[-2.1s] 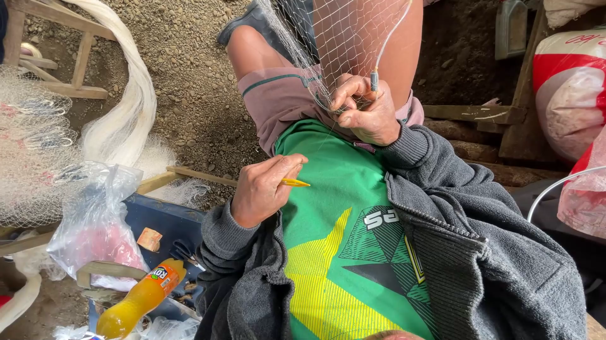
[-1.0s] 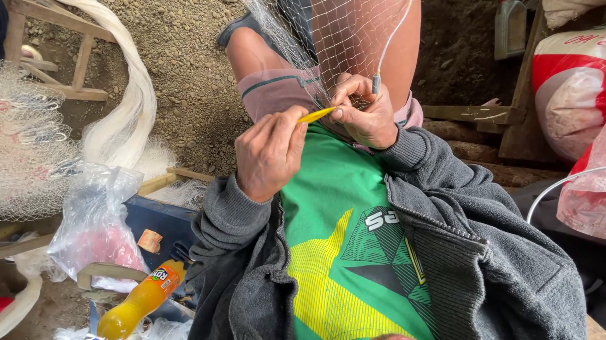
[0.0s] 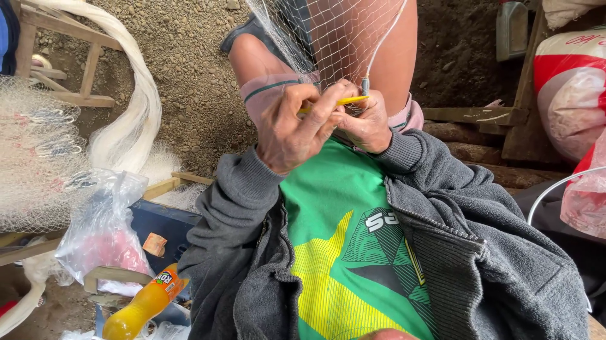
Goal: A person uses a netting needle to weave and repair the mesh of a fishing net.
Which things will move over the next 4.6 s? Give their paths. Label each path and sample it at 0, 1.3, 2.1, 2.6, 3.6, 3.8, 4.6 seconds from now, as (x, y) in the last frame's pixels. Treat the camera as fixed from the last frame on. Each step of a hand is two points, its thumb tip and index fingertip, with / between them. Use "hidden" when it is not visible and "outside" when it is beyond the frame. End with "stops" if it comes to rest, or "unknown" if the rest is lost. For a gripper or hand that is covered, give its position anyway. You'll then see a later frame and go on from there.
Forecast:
yellow netting needle: (327, 105) (290, 199) (286, 112) (304, 142) (315, 158) (311, 167) (310, 185)
white mesh fishing net with sinker line: (327, 40) (328, 50) (332, 48) (331, 48) (323, 51) stops
left hand: (339, 114)/(342, 87) (295, 202)/(304, 186) (307, 99)/(299, 74) (321, 126)/(326, 120) (326, 136)/(332, 134) (322, 140)/(330, 130) (326, 166)/(339, 152)
right hand: (327, 116)/(332, 110) (327, 120)/(329, 111) (333, 114)/(336, 96) (333, 114)/(333, 101) (326, 113)/(328, 109) (331, 112)/(331, 109) (332, 115)/(333, 112)

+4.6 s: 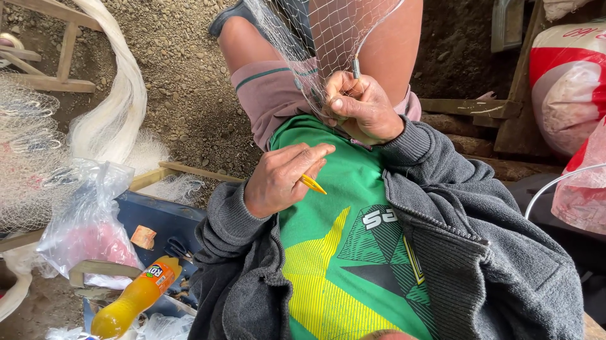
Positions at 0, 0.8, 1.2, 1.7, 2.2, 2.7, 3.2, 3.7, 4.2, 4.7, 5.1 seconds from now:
yellow netting needle: (306, 179) (309, 189) (310, 190) (312, 188) (296, 120) (294, 114) (305, 101) (325, 93) (279, 143) (261, 101) (262, 102)
left hand: (323, 159)/(336, 146) (325, 172)/(342, 163) (325, 175)/(342, 166) (327, 179)/(344, 164) (296, 122)/(303, 107) (296, 115)/(298, 106) (306, 102)/(311, 87) (331, 115)/(335, 77) (284, 138)/(292, 122) (288, 102)/(296, 98) (289, 104)/(299, 101)
right hand: (329, 107)/(329, 103) (329, 105)/(329, 101) (329, 104)/(328, 102) (329, 104)/(327, 101) (326, 107)/(327, 105) (327, 107)/(328, 106) (324, 102)/(327, 100) (321, 97)/(325, 92) (312, 107)/(316, 105) (320, 108)/(322, 104) (322, 108)/(323, 104)

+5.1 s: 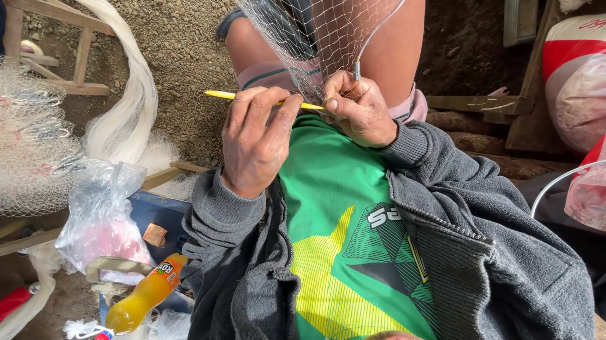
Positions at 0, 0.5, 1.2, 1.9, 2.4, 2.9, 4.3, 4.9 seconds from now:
yellow netting needle: (265, 100) (311, 143) (273, 168) (256, 204) (303, 221) (272, 224) (336, 170) (222, 135)
white mesh fishing net with sinker line: (319, 38) (321, 39) (327, 42) (322, 51) (325, 51) (324, 51) (338, 42) (336, 42)
left hand: (293, 102)/(302, 98) (330, 154)/(341, 152) (287, 148)/(292, 125) (292, 184)/(309, 175) (323, 203)/(344, 195) (305, 204)/(323, 197) (366, 185)/(356, 119) (211, 149)/(218, 133)
right hand: (326, 105)/(328, 101) (325, 110)/(327, 108) (331, 116)/(332, 113) (324, 129)/(327, 124) (324, 132)/(328, 127) (330, 131)/(330, 118) (369, 80)/(347, 87) (361, 81)/(344, 89)

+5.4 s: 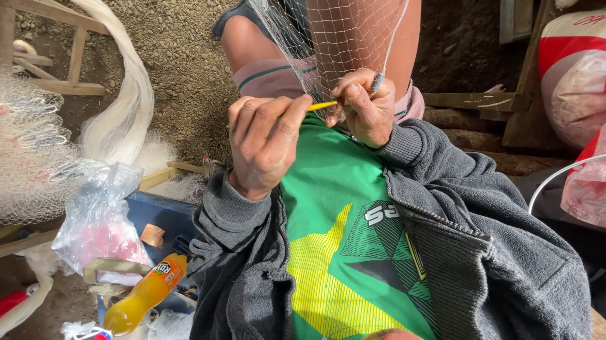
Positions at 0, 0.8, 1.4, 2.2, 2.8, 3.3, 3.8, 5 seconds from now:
yellow netting needle: (292, 111) (268, 111) (275, 114) (266, 107) (262, 118) (300, 190) (378, 195) (271, 104)
white mesh fishing net with sinker line: (330, 42) (326, 41) (324, 38) (322, 38) (320, 38) (319, 37) (322, 34) (329, 34)
left hand: (295, 110)/(312, 98) (287, 104)/(298, 95) (295, 102)/(306, 98) (286, 99)/(298, 90) (282, 109)/(294, 101) (306, 191)/(316, 185) (394, 201)/(402, 199) (293, 95)/(307, 92)
right hand: (353, 86)/(338, 91) (359, 82)/(338, 90) (354, 83)/(345, 85) (342, 97)/(338, 89) (317, 107)/(320, 97) (316, 117)/(324, 90) (314, 111)/(320, 93) (345, 88)/(332, 96)

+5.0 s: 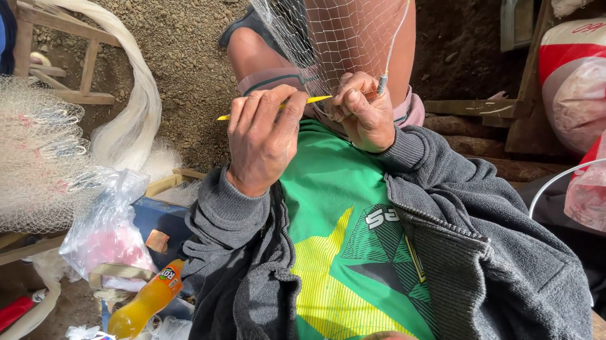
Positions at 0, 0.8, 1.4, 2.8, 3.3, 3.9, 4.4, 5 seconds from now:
yellow netting needle: (276, 108) (313, 100) (258, 207) (326, 186) (305, 212) (245, 141) (293, 98) (297, 95)
white mesh fishing net with sinker line: (331, 42) (329, 35) (328, 42) (326, 49) (300, 49) (332, 39) (331, 35) (328, 34)
left hand: (297, 100)/(310, 96) (331, 111)/(333, 87) (275, 211)/(284, 202) (335, 165)/(350, 154) (327, 186)/(341, 175) (275, 130)/(253, 79) (328, 91)/(331, 81) (333, 88)/(334, 88)
right hand: (347, 93)/(335, 101) (350, 95)/(339, 109) (338, 104)/(330, 102) (330, 114)/(326, 110) (306, 136)/(309, 131) (353, 91)/(339, 83) (371, 84)/(354, 79) (368, 85)/(348, 78)

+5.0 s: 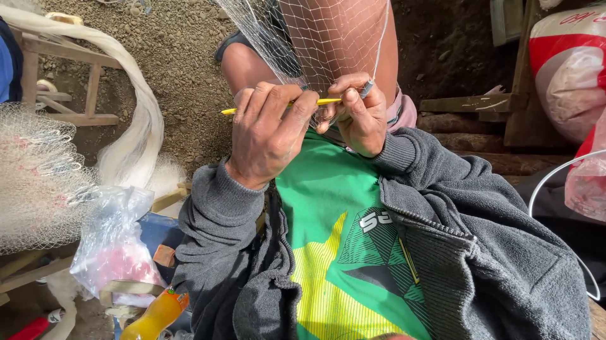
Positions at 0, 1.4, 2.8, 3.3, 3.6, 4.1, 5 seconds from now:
yellow netting needle: (281, 106) (205, 106) (229, 141) (252, 147) (262, 159) (249, 129) (324, 171)
white mesh fishing net with sinker line: (311, 45) (310, 49) (305, 53) (303, 56) stops
left hand: (314, 97)/(316, 97) (239, 137)/(240, 119) (219, 147)/(222, 142) (271, 131)/(270, 112) (289, 146)/(299, 143) (283, 121)/(294, 117) (342, 148)/(353, 137)
right hand: (353, 92)/(333, 86) (332, 106)/(321, 98) (326, 105)/(317, 105) (328, 105)/(316, 110) (318, 117)/(317, 111) (316, 118)/(314, 111) (315, 111)/(319, 105)

